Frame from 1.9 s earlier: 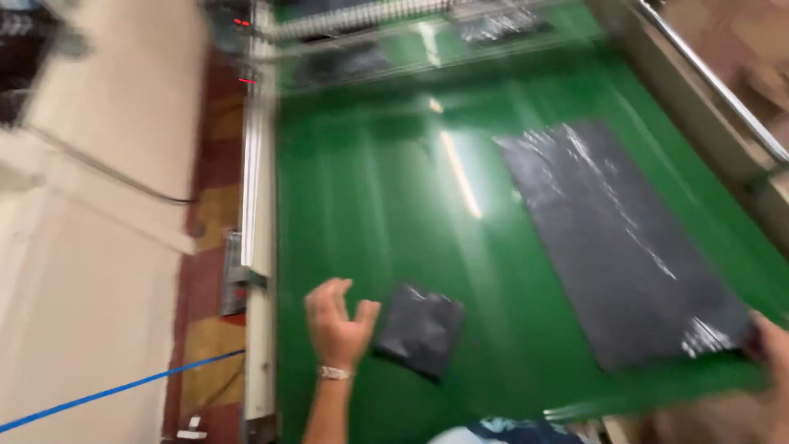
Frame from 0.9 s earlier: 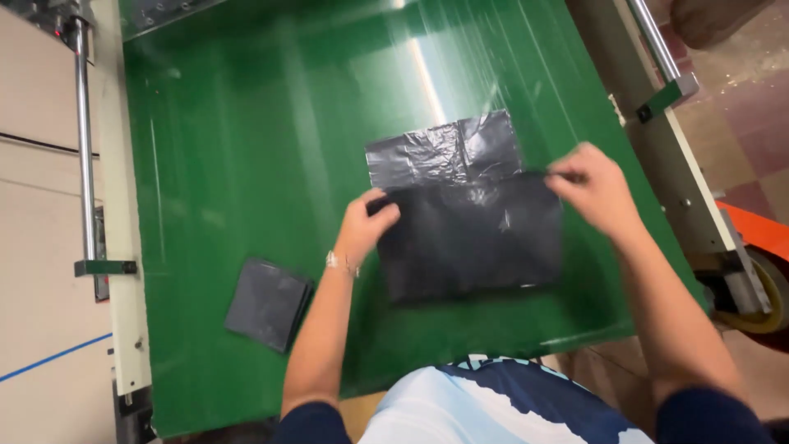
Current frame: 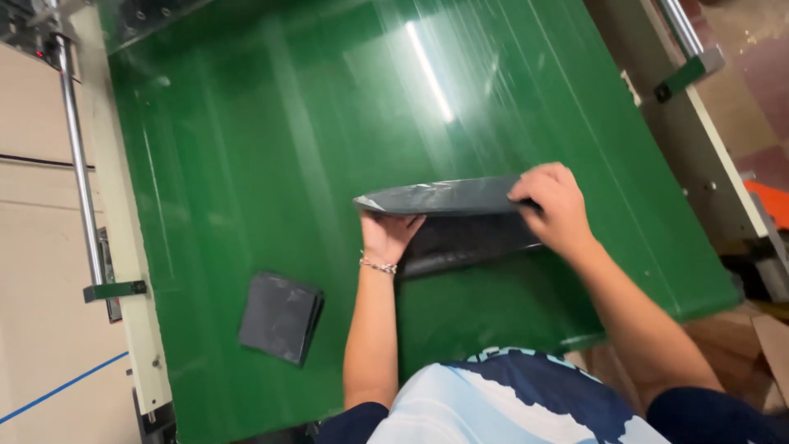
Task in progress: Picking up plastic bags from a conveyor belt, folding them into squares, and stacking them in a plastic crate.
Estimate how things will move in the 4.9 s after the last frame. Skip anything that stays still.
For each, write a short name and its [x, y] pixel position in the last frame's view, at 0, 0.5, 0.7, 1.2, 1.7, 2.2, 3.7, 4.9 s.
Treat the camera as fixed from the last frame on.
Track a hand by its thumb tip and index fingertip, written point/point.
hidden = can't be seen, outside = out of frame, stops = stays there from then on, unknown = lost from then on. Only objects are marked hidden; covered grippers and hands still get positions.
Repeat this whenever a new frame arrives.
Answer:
folded black plastic bag: [280, 317] [280, 317] [280, 317] [280, 317] [280, 317] [280, 317] outside hidden
black plastic bag: [454, 222] [465, 232] [465, 236] [478, 245] [498, 256] [436, 309] outside outside
left hand: [360, 195]/[400, 193] [440, 234]/[420, 202] [468, 254]/[445, 213] [455, 305]/[446, 305] [468, 244]/[453, 245] [388, 321]/[384, 314] outside/[404, 405] outside
right hand: [519, 199]/[513, 195] [474, 237]/[475, 218] [443, 235]/[457, 194] [450, 314]/[441, 282] [527, 269]/[517, 262] [459, 297]/[462, 258] outside/[454, 437] outside

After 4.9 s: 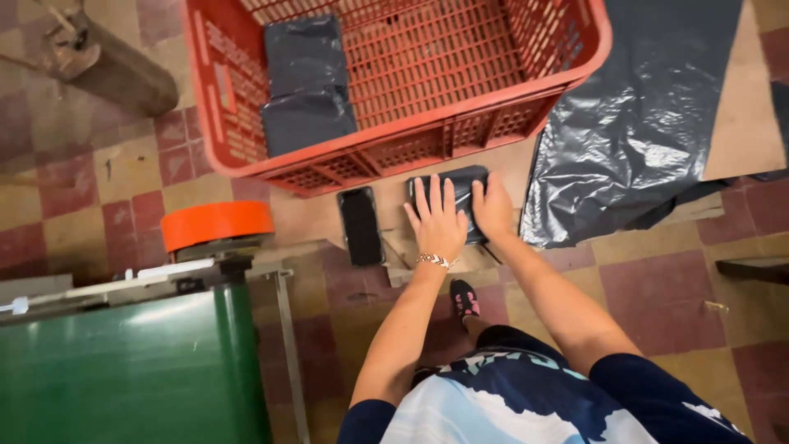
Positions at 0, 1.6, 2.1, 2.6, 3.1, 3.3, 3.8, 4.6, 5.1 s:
black plastic bag: hidden outside outside outside outside outside outside [129, 432] outside
left hand: [458, 214]/[445, 182] outside unknown
right hand: [477, 180]/[484, 182] [380, 352]/[367, 343] unknown

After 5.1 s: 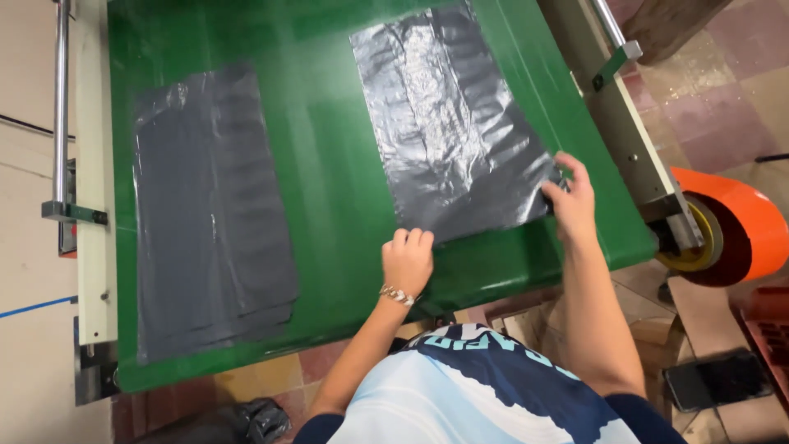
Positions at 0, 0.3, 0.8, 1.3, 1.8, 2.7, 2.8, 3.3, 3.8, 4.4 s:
black plastic bag: [450, 127] [455, 182] [456, 197] [455, 192] [452, 206] [451, 210] [454, 214] [470, 222] [472, 211] [464, 225]
left hand: [427, 245]/[427, 243] [404, 293]/[407, 289] [395, 139]/[388, 137] [417, 147]/[403, 137] [359, 187]/[396, 184] [416, 259]/[403, 215] [410, 256]/[402, 251] [429, 193]/[431, 211] [451, 209]/[443, 203] [193, 309]/[165, 312]
right hand: [547, 183]/[559, 152] [576, 285]/[553, 255] [502, 140]/[513, 144] [480, 130]/[493, 115] [518, 219]/[512, 213] [491, 201]/[515, 168] [457, 228]/[461, 194] [491, 252]/[480, 254] [457, 234]/[458, 201] [305, 288]/[298, 264]

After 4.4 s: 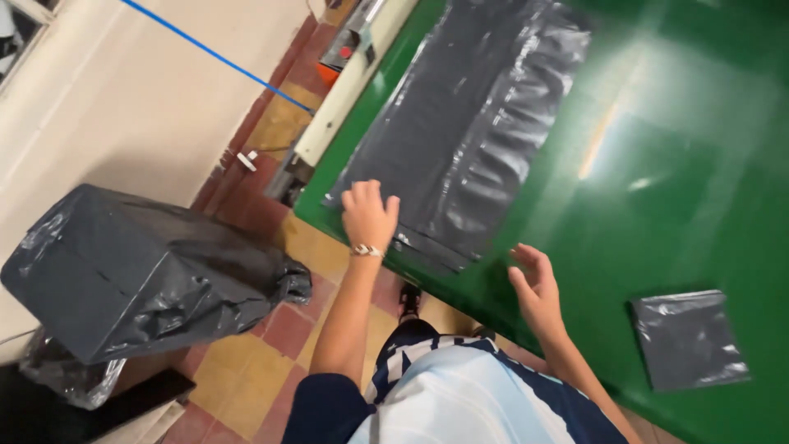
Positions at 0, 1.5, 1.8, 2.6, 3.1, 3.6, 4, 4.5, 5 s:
black plastic bag: [466, 123] [453, 127] [453, 126] [467, 170] [458, 199] [456, 199] [454, 201] [450, 201] [450, 222]
left hand: [395, 201]/[377, 187] [380, 199]/[372, 170] [413, 218]/[414, 182] [335, 233]/[362, 220] [419, 141]/[417, 135] [436, 165]/[432, 138] [444, 163]/[443, 147] [449, 162]/[448, 155] [366, 156]/[416, 175]
right hand: [510, 271]/[519, 247] [467, 222]/[476, 227] [472, 218]/[472, 230] [500, 278]/[490, 270] [538, 188]/[544, 181] [515, 156]/[545, 143] [515, 168]/[549, 142] [509, 170]/[527, 168] [519, 219]/[515, 207]

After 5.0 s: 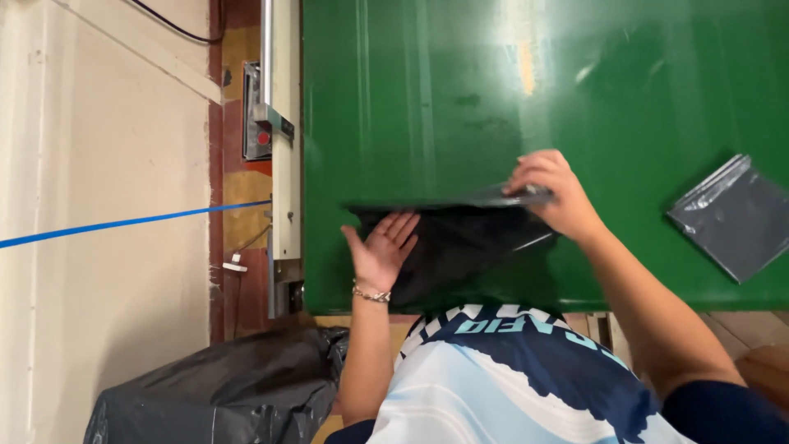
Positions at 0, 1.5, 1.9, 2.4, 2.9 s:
black plastic bag: [456, 234] [464, 229] [471, 226] [503, 234] [524, 240]
left hand: [342, 226]/[398, 211] [426, 286]/[417, 284] [428, 286]/[417, 286] [438, 205]/[453, 231] [498, 217]/[488, 211]
right hand: [521, 199]/[511, 192] [515, 245]/[530, 243] [488, 262]/[489, 255] [524, 276]/[513, 272] [530, 276]/[532, 258]

